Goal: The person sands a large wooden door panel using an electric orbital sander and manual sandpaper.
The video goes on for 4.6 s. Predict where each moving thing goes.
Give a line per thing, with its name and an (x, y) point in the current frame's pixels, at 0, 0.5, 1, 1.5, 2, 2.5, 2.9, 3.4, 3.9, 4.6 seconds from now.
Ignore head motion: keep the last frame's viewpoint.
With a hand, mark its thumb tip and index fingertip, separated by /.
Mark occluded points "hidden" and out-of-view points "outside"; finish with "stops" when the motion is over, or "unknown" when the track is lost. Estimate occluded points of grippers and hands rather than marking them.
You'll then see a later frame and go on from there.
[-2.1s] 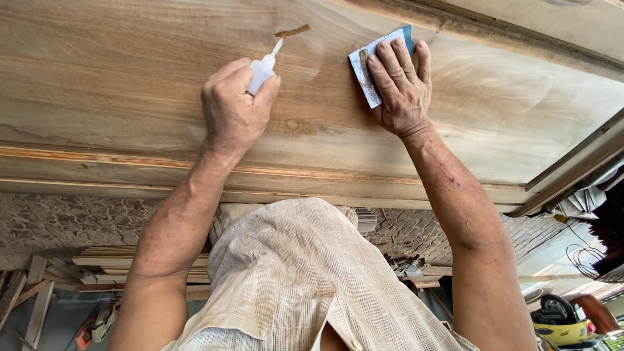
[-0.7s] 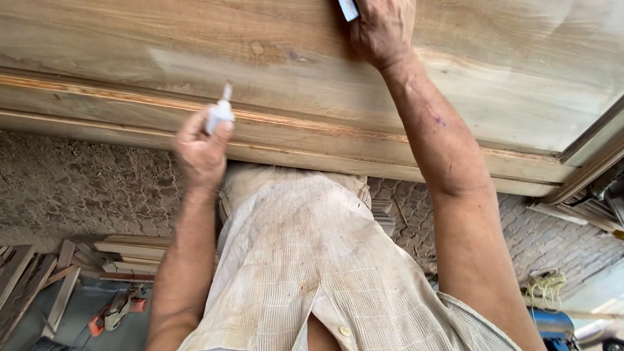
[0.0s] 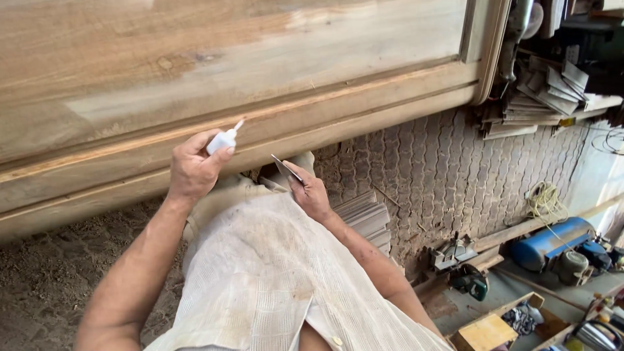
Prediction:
small white glue bottle: (223, 142) (286, 155) (377, 105) (419, 117) (432, 106) (468, 84) (438, 32) outside stops
folded blue sandpaper: (288, 170) (327, 164) (492, 60) (417, 135) (510, 79) (480, 5) outside outside outside outside
left hand: (232, 149)/(229, 138) (294, 160)/(290, 148) (383, 113)/(374, 97) (424, 126)/(419, 111) (438, 114)/(430, 103) (475, 90)/(461, 77) (445, 39)/(435, 25) outside (418, 3)/outside outside
right hand: (291, 177)/(287, 161) (332, 168)/(329, 154) (497, 59)/(495, 57) (425, 134)/(422, 132) (504, 92)/(514, 74) (474, 24)/outside outside outside outside outside

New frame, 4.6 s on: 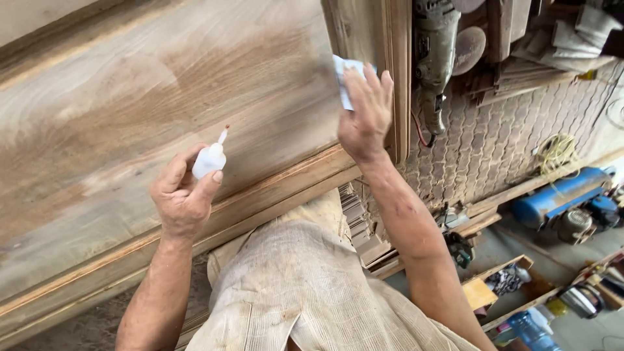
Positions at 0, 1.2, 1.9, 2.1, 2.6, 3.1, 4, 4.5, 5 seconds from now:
small white glue bottle: (210, 161) (254, 136) (324, 70) (337, 66) (343, 67) (334, 63) (335, 97) (312, 157) (331, 217)
folded blue sandpaper: (351, 81) (352, 38) (361, 62) (369, 81) (368, 82) (369, 81) (372, 78) (365, 81) (367, 145)
left hand: (219, 172)/(205, 146) (264, 148)/(252, 125) (334, 79)/(323, 84) (348, 72)/(332, 82) (352, 73)/(337, 88) (343, 69)/(325, 90) (341, 109)/(337, 96) (318, 169)/(308, 144) (341, 224)/(326, 210)
right hand: (351, 90)/(351, 67) (341, 23)/outside (353, 47)/(380, 47) (361, 72)/(385, 66) (361, 72)/(384, 65) (361, 72)/(384, 66) (364, 72)/(389, 61) (369, 73)/(392, 66) unknown

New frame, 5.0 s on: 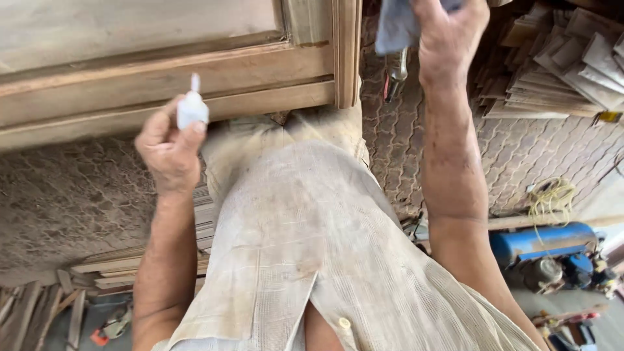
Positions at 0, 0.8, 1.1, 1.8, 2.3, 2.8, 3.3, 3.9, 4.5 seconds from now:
small white glue bottle: (192, 110) (170, 230) (184, 233) (286, 166) (353, 96) outside outside outside outside
folded blue sandpaper: (306, 69) (295, 171) (279, 180) (478, 48) outside stops
left hand: (201, 122)/(190, 100) (177, 238)/(174, 221) (188, 239)/(187, 225) (288, 177)/(288, 150) (361, 109)/(344, 82) (312, 148)/(295, 143) (277, 159)/(264, 156) outside outside

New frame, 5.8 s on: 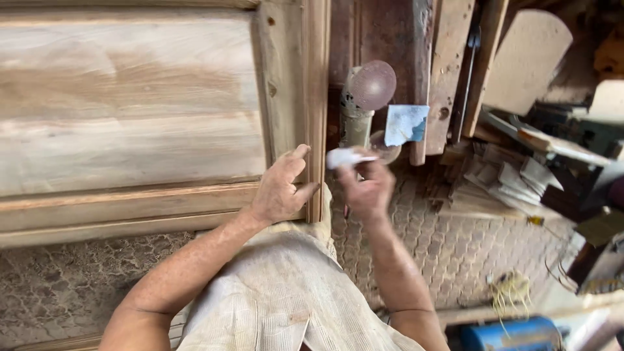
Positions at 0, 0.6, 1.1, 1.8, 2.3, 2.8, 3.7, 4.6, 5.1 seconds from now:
left hand: (314, 185)/(310, 160) (258, 241)/(249, 248) (180, 301)/(176, 294) (133, 312)/(132, 313) outside outside outside outside outside
right hand: (345, 159)/(353, 148) (391, 97)/(408, 77) (257, 249)/(252, 237) (72, 321)/(83, 309) outside outside outside outside outside

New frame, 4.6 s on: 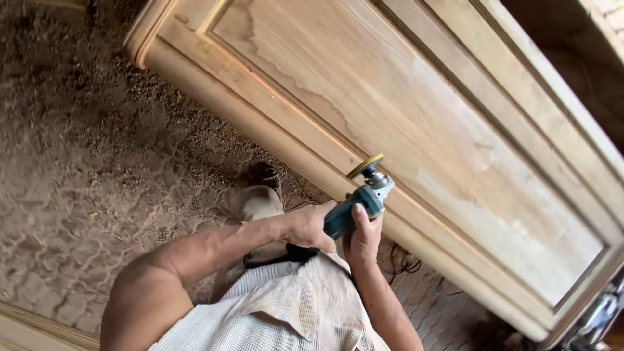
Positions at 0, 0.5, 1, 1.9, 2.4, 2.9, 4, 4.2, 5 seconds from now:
teal electric disc sander: (359, 202) (342, 164) (368, 109) (264, 30) (276, 9) (270, 14) outside outside outside
left hand: (333, 247)/(341, 221) (328, 210)/(322, 185) (367, 142)/(369, 126) (273, 59)/(278, 63) (283, 38)/(286, 47) (283, 40)/(285, 48) outside outside outside/(314, 3)
right hand: (358, 207)/(361, 193) (345, 154)/(357, 142) (372, 113)/(346, 109) (257, 32)/(259, 42) (269, 13)/(269, 26) (265, 10)/(266, 23) outside outside outside

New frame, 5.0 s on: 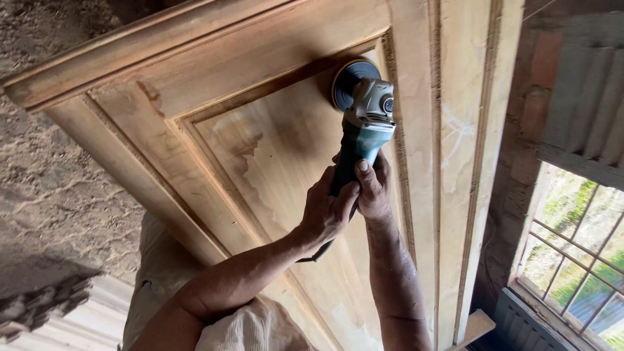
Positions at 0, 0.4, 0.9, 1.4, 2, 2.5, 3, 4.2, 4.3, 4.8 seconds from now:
teal electric disc sander: (364, 135) (287, 173) (244, 190) (240, 190) (259, 189) (270, 178) (335, 192) (341, 159) (351, 191) (384, 297)
left hand: (355, 186)/(349, 182) (293, 220)/(290, 209) (247, 241)/(256, 223) (246, 240)/(255, 223) (264, 238)/(270, 222) (278, 229)/(275, 218) (313, 235)/(310, 220) (315, 192)/(310, 179) (325, 220)/(316, 206) (377, 322)/(361, 304)
right hand: (363, 164)/(348, 146) (283, 205)/(280, 177) (229, 228)/(240, 193) (225, 229)/(239, 191) (252, 221)/(255, 190) (265, 215)/(265, 184) (325, 209)/(314, 191) (332, 182)/(334, 157) (344, 212)/(344, 186) (373, 303)/(370, 283)

